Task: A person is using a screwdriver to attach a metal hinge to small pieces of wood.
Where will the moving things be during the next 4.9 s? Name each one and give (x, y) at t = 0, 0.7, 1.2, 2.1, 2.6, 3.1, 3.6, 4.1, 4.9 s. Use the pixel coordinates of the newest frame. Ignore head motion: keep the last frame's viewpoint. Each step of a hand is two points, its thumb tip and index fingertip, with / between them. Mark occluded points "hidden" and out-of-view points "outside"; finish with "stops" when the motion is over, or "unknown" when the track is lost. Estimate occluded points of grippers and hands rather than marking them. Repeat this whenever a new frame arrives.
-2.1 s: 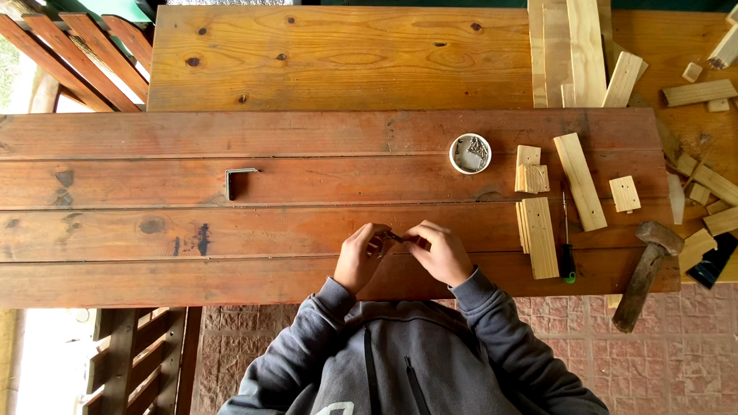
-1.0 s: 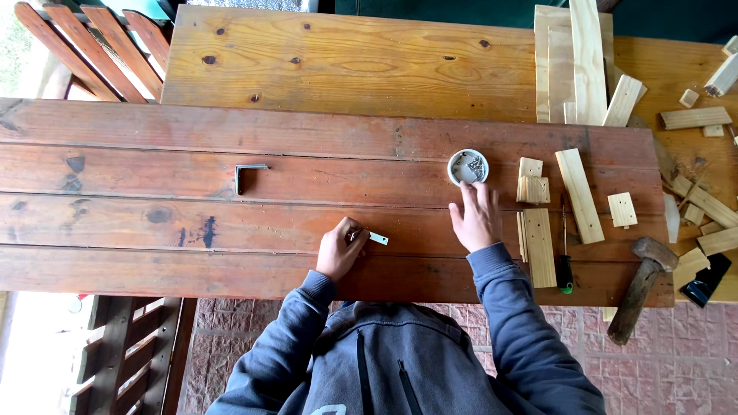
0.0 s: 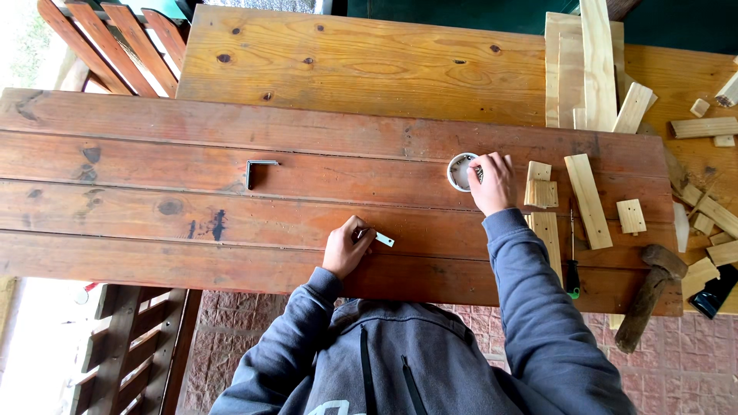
metal angle bracket: (376, 236) (376, 236) (377, 235) (380, 236) (378, 236) (374, 230) (366, 225) (374, 233) (371, 217)
short wooden slat with holes: (548, 240) (548, 240) (548, 240) (543, 236) (432, 246) (404, 235) (396, 229) (401, 226) (402, 229)
left hand: (373, 232)/(368, 233) (372, 233)/(369, 231) (374, 233)/(372, 228) (376, 233)/(374, 230) (374, 233)/(372, 229) (370, 228)/(372, 225) (362, 223)/(364, 221) (367, 229)/(369, 227) (378, 219)/(375, 218)
right hand: (470, 169)/(473, 167) (469, 175)/(467, 170) (572, 192)/(573, 187) (524, 244)/(539, 226) (447, 238)/(454, 221) (417, 253)/(415, 224) (417, 246)/(409, 217) (428, 231)/(423, 214) (403, 255)/(403, 235)

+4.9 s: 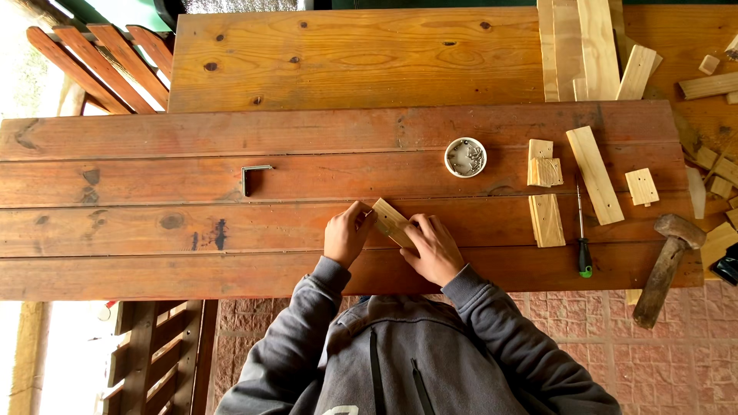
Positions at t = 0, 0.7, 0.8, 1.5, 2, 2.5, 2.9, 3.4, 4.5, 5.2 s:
metal angle bracket: (367, 216) (367, 213) (366, 213) (367, 214) (367, 214) (368, 216) (367, 216) (367, 217) (377, 210) (385, 212)
left hand: (374, 216)/(371, 216) (375, 216)/(368, 213) (376, 216)/(368, 213) (375, 218)/(367, 215) (375, 219)/(366, 217) (375, 221)/(367, 218) (375, 221)/(367, 219) (374, 221)/(367, 219) (375, 219)/(380, 205) (391, 226)/(387, 215)

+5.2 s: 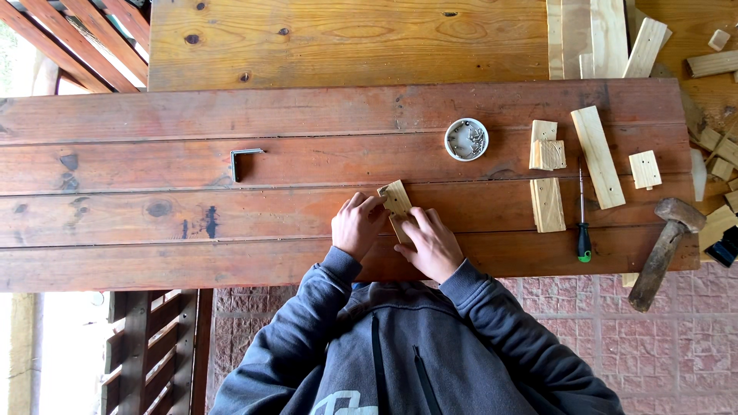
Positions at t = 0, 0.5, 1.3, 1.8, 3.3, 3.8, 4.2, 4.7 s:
short wooden slat with holes: (400, 211) (400, 218) (398, 226) stops
right hand: (397, 246)/(403, 232) (392, 254)/(398, 228) (470, 142)/(471, 139) (467, 139)/(461, 134) (383, 199)/(385, 201) (384, 202)/(389, 203) (388, 206)/(389, 204) (444, 202)/(442, 194)

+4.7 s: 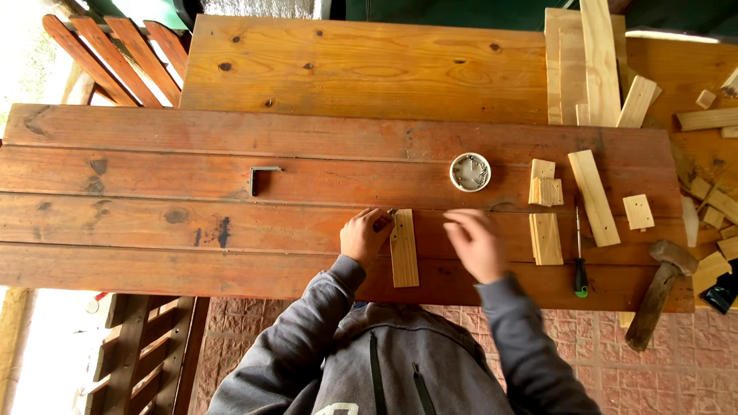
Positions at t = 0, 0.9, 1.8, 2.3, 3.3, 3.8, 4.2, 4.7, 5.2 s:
green and black screwdriver: (580, 263) (621, 229) (419, 205) (413, 203) (404, 198) stops
right hand: (450, 224)/(448, 216) (621, 225)/(663, 218) (425, 208)/(424, 184) (416, 209)/(413, 184) (409, 201)/(400, 181) (413, 196)/(409, 178) (414, 190)/(414, 173) (410, 193)/(416, 176) (410, 199)/(406, 179)

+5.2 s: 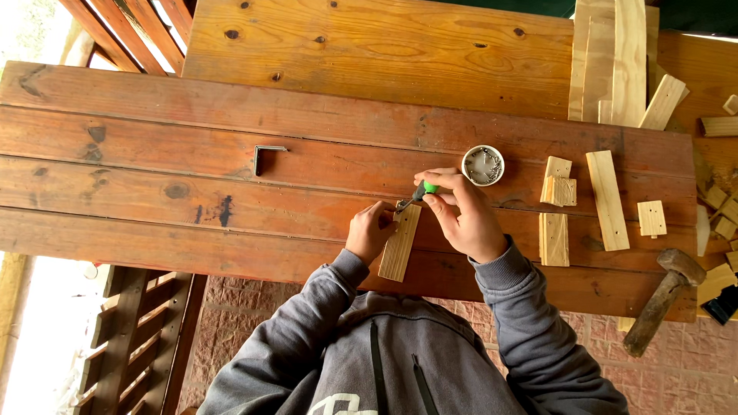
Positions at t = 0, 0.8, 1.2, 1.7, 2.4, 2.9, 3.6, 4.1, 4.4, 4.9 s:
green and black screwdriver: (420, 194) (435, 195) (426, 206) (441, 169) (473, 231) (564, 229) (476, 210) stops
left hand: (397, 226)/(394, 211) (396, 226)/(395, 211) (397, 227)/(393, 212) (396, 226)/(389, 218) (400, 225)/(390, 219) (396, 229)/(396, 222) (413, 256)/(396, 228) (409, 262)/(397, 225) (400, 239)/(397, 221) (395, 230)/(397, 223)
right hand: (424, 196)/(422, 175) (433, 189)/(454, 174) (435, 198)/(436, 171) (433, 191)/(439, 174) (453, 192)/(472, 188) (513, 223)/(530, 222) (494, 175)/(497, 176) (475, 169)/(479, 168) (417, 211)/(417, 209) (403, 226)/(401, 222)

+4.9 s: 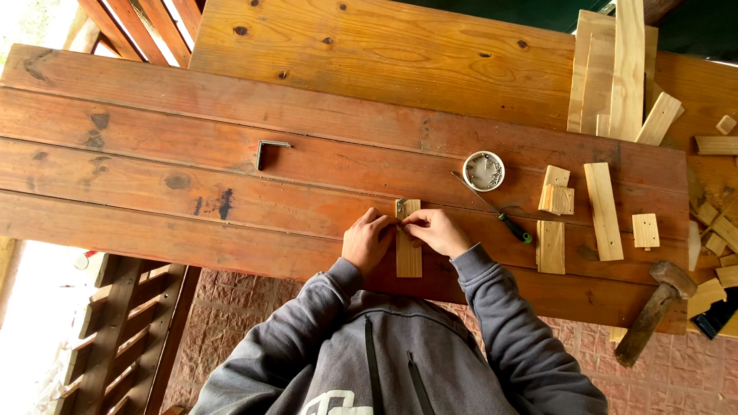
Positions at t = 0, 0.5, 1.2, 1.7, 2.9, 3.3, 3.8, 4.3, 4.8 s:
green and black screwdriver: (507, 220) (507, 220) (508, 216) (438, 213) (420, 210) (423, 209) (416, 217) stops
right hand: (403, 227)/(401, 223) (405, 226)/(406, 226) (513, 231)/(520, 217) (448, 217)/(457, 190) (420, 216)/(423, 196) (421, 216)/(428, 199) (412, 224)/(417, 211) stops

